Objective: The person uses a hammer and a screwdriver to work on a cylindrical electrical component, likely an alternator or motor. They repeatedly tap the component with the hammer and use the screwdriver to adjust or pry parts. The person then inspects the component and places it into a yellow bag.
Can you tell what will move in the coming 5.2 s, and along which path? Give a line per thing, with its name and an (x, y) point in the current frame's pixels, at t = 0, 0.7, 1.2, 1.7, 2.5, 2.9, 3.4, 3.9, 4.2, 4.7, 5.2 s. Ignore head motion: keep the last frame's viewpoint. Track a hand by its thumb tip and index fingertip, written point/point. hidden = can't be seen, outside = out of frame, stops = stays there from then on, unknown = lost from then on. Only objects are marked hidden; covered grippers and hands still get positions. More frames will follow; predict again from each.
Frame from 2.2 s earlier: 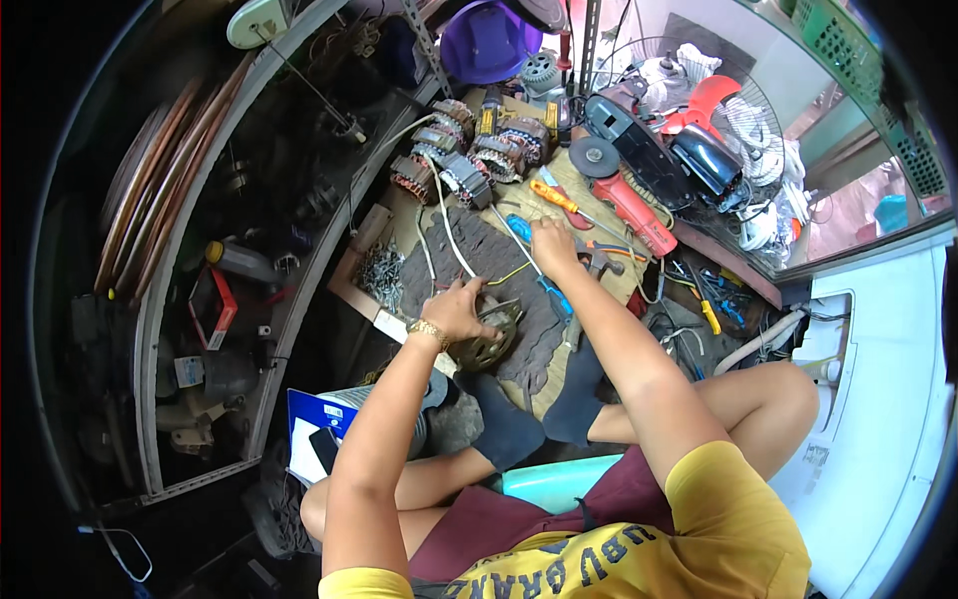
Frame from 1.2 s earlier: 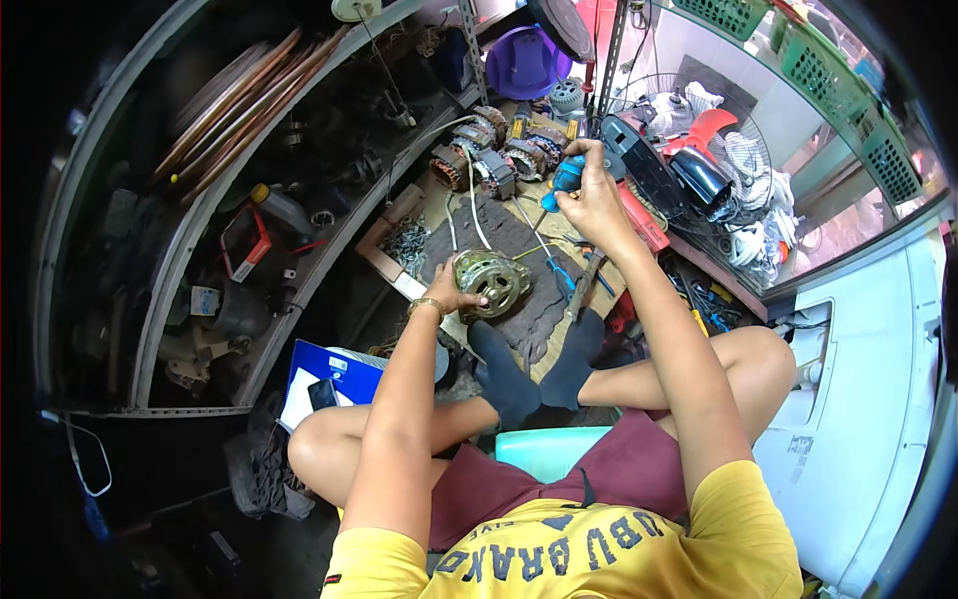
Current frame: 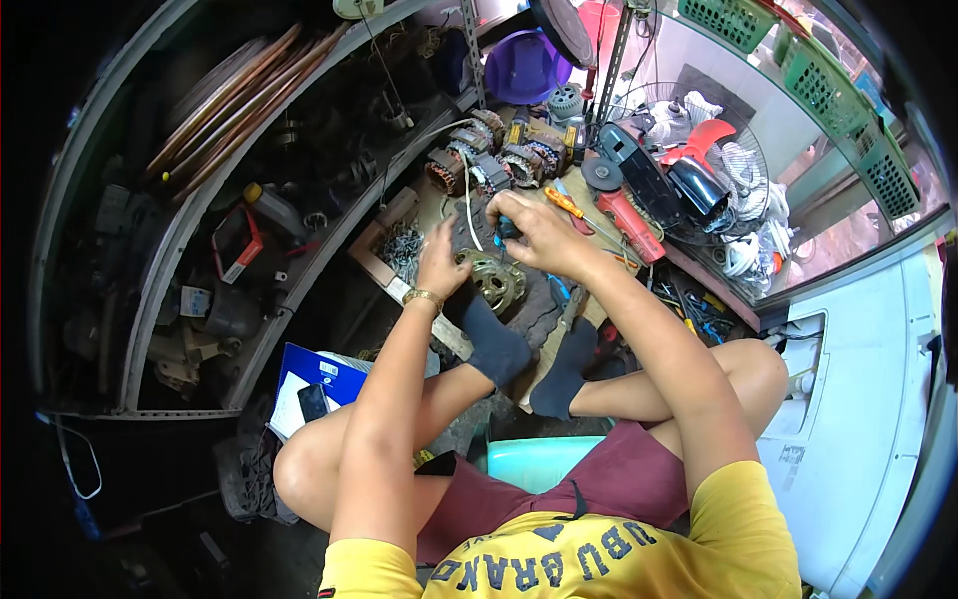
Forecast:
large blue-handled screwdriver: (504, 231) (497, 235) (490, 232) (498, 236) (498, 239) (494, 236) (503, 224) (489, 221) (505, 213) (490, 211) (489, 207)
claw hammer: (573, 305) (563, 303) (586, 251) (562, 197) (551, 190) (604, 6) (592, 145) (552, 162) (515, 156) (536, 108) (570, 128)
left hand: (462, 261)/(445, 221) (521, 249)/(502, 246) (524, 246)/(500, 249) (527, 246)/(501, 250) (523, 254)/(509, 251) (522, 248)/(500, 249) (527, 236)/(509, 239) (516, 228)/(501, 235) (525, 221)/(511, 229) (522, 222)/(506, 227) (516, 216)/(501, 224)
right hand: (499, 245)/(487, 220) (556, 264)/(585, 249) (577, 256)/(593, 247) (567, 215)/(569, 200) (561, 217)/(555, 182) (621, 93)/(603, 80) (586, 178)/(589, 175) (558, 187)/(564, 178) (529, 170)/(538, 158) (548, 144)/(557, 131) (568, 154)/(578, 147)

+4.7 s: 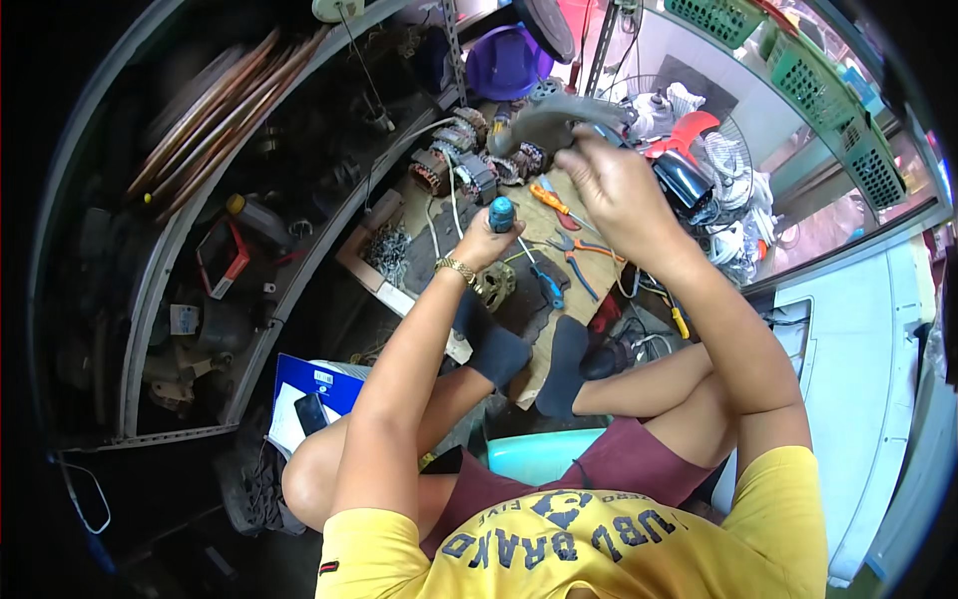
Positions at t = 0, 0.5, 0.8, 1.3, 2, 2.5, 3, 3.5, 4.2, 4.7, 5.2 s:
large blue-handled screwdriver: (501, 216) (501, 212) (500, 214) (499, 221) (501, 232) (477, 224) (484, 218) (494, 242) (487, 230) (500, 226) (518, 228)
claw hammer: (557, 124) (589, 144) (580, 146) (558, 163) (509, 200) (508, 166) (429, 63) (593, 158) (612, 161) (593, 167) (543, 185)
left hand: (533, 226)/(517, 231) (528, 221)/(513, 228) (528, 221)/(515, 228) (521, 225)/(506, 236) (521, 224)/(518, 220) (520, 226)/(509, 233) (512, 219)/(502, 230) (516, 243)/(504, 252) (515, 232)/(495, 240) (525, 235)/(505, 239) (536, 232)/(531, 228)
right hand: (570, 161)/(577, 147) (589, 173)/(596, 163) (583, 179)/(594, 173) (563, 191)/(572, 188) (523, 220)/(534, 210) (526, 193)/(535, 183) (498, 121)/(509, 108) (584, 193)/(591, 198) (612, 184)/(616, 202) (594, 192)/(607, 210) (551, 205)/(566, 205)

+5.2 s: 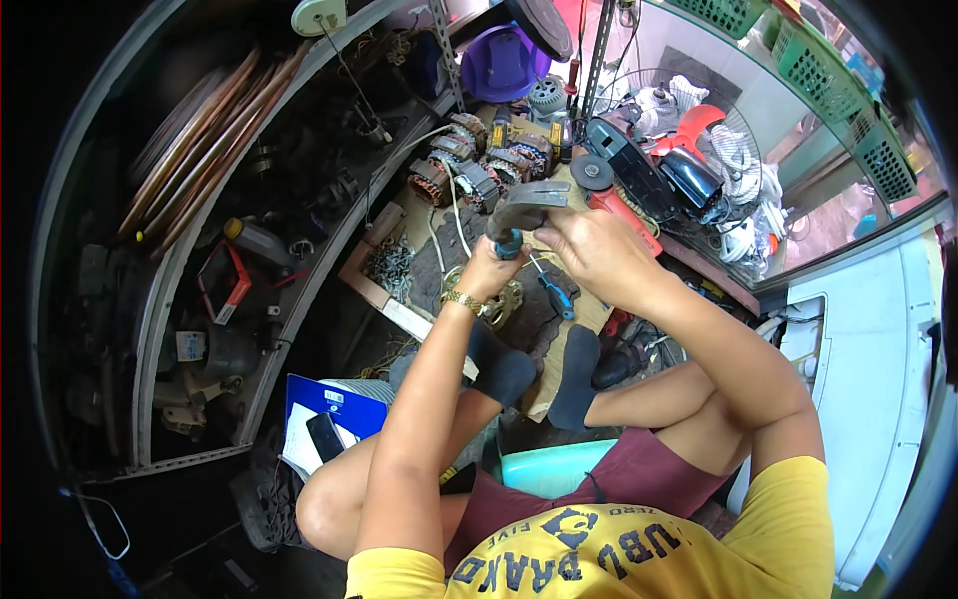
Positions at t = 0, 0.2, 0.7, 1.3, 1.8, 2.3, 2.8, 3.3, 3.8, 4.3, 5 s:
large blue-handled screwdriver: (507, 246) (493, 240) (497, 255) (562, 312) (512, 278) (477, 245) (476, 258) (489, 271) (477, 272) (558, 359) (542, 250)
claw hammer: (527, 208) (486, 131) (601, 154) (576, 264) (587, 245) (584, 237) (578, 238) (532, 229) (437, 13) (562, 284) (580, 298)
left hand: (527, 249)/(522, 244) (520, 246)/(507, 252) (524, 259)/(508, 266) (562, 304)/(553, 296) (533, 276)/(518, 278) (507, 245)/(490, 253) (501, 251)/(486, 262) (510, 255)/(499, 264) (508, 260)/(495, 269) (560, 344)/(561, 329) (489, 318)/(473, 281)
right hand: (537, 230)/(553, 227) (511, 194)/(519, 177) (591, 188)/(599, 197) (574, 269)/(577, 257) (582, 256)/(590, 245) (577, 250)/(586, 244) (576, 251)/(584, 239) (537, 242)/(534, 211) (476, 131)/(505, 109) (560, 289)/(563, 278) (549, 269)/(546, 248)

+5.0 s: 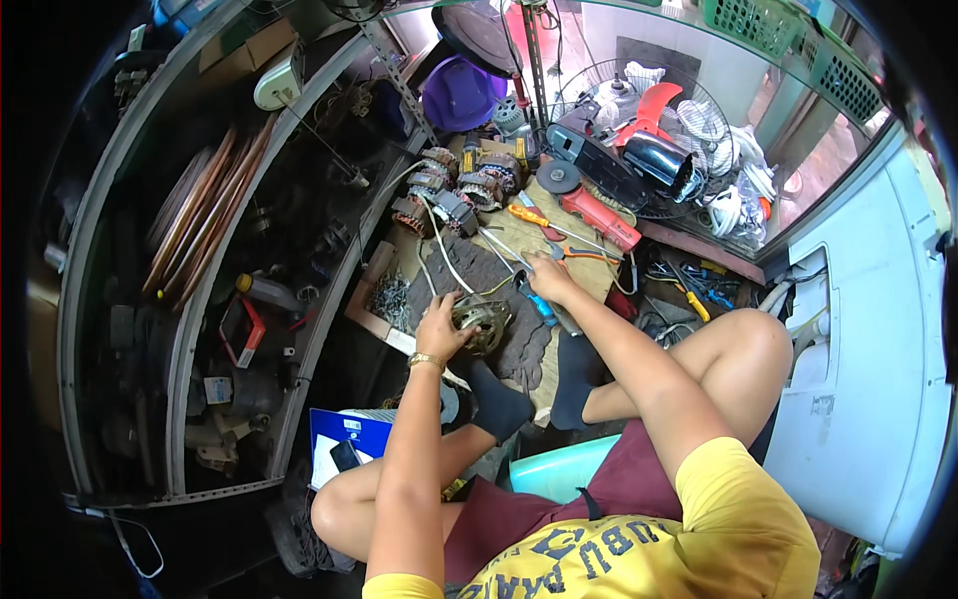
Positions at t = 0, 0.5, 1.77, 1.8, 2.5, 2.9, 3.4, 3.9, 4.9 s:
cylindrical metal motor: (481, 322) (471, 306) (472, 311) (474, 307) (462, 298) stops
large blue-handled screwdriver: (513, 256) (534, 235) stops
claw hammer: (528, 285) (528, 285) (528, 285) (528, 285) (528, 285) (528, 285) (528, 285) (581, 269) (915, 189)
orange-handled screwdriver: (530, 216) (521, 221) (585, 234) (583, 234) (563, 255) (560, 259) (553, 249) (549, 239) (530, 227)
left hand: (476, 328)/(456, 296) (468, 304)/(437, 296) (435, 296)/(429, 295) (438, 295)/(432, 294) (441, 294)/(438, 296) (440, 295)/(437, 296) (558, 267)/(552, 227) (564, 250)/(557, 232) (549, 232)/(542, 227)
right hand: (529, 274)/(524, 255) (537, 234)/(539, 215) (585, 225)/(594, 212) (590, 227)/(597, 216) (576, 249)/(578, 245) (575, 253)/(579, 247) (580, 233)/(562, 231) (531, 277)/(531, 257) unknown

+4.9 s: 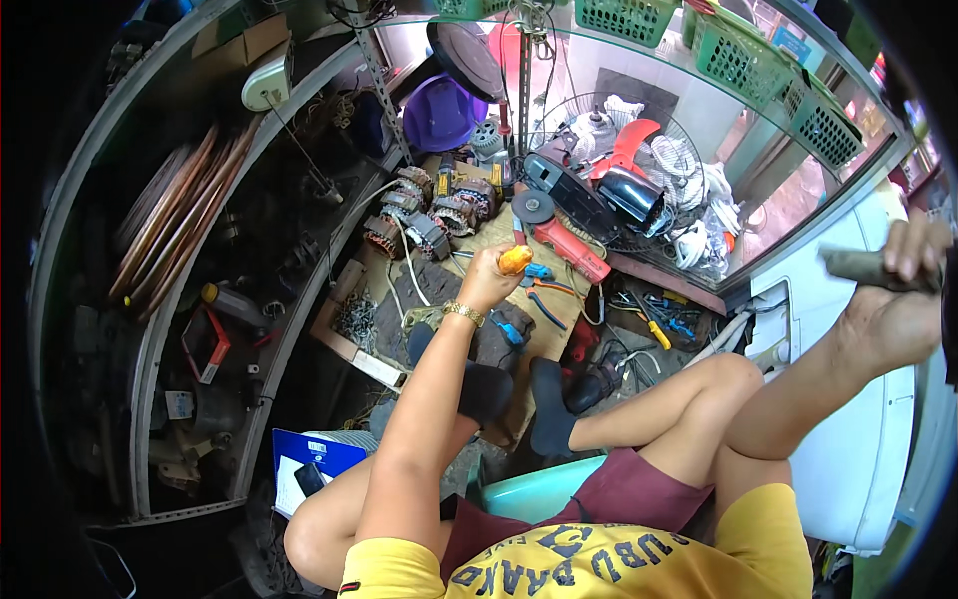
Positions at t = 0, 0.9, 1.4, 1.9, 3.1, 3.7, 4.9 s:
claw hammer: (883, 270) (665, 250) (641, 271) (606, 261) (713, 206) (591, 267) (836, 270)
orange-handled screwdriver: (513, 261) (564, 282) (543, 280) (542, 264) (539, 261) (533, 258) (524, 261)
left hand: (531, 267)/(524, 261) (557, 285)/(556, 271) (546, 283)/(545, 273) (540, 275)/(538, 262) (540, 266)/(534, 260) (539, 264)/(533, 257) (519, 269)/(513, 264)
right hand: (926, 262)/(894, 238) (658, 260)/(646, 270) (638, 279)/(627, 287) (618, 271)/(609, 279) (709, 223)/(689, 234) (600, 277)/(590, 288) (820, 232)/(807, 224)

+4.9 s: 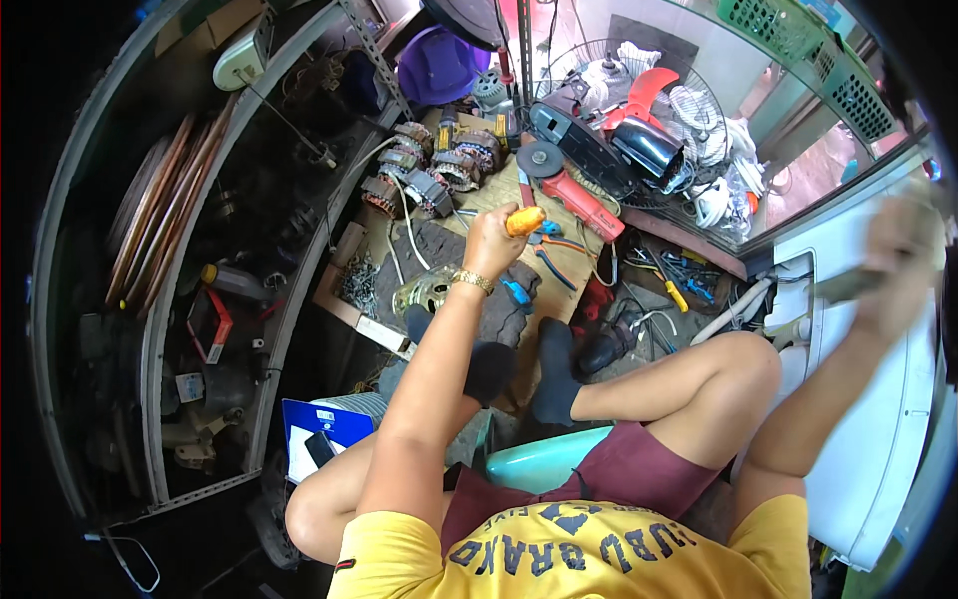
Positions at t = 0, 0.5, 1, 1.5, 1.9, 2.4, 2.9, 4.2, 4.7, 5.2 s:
cylindrical metal motor: (424, 295) (424, 295) (424, 295) (424, 295) (424, 295) (424, 295) (424, 295) (424, 295) (424, 295) (440, 328)
claw hammer: (876, 270) (702, 187) (803, 153) (656, 193) (642, 201) (844, 254) (685, 166) (874, 223) (539, 161) (530, 221)
orange-handled screwdriver: (524, 222) (520, 221) (518, 216) (520, 223) (517, 224) (504, 222) (507, 219) (488, 204) (487, 208) (496, 271)
left hand: (519, 231)/(512, 225) (520, 231)/(517, 218) (526, 223)/(516, 212) (523, 227)/(514, 222) (522, 228)/(511, 222) (511, 226)/(503, 221) (509, 223)/(500, 216) (492, 208)/(485, 203) (490, 214)/(480, 204) (427, 312)/(406, 293)
right hand: (863, 221)/(847, 207) (675, 216)/(655, 221) (798, 176)/(768, 176) (658, 213)/(637, 227) (643, 219)/(623, 233) (804, 190)/(776, 188) (649, 200)/(632, 210) (758, 172)/(729, 174) (508, 197)/(536, 190) (492, 270)/(511, 257)

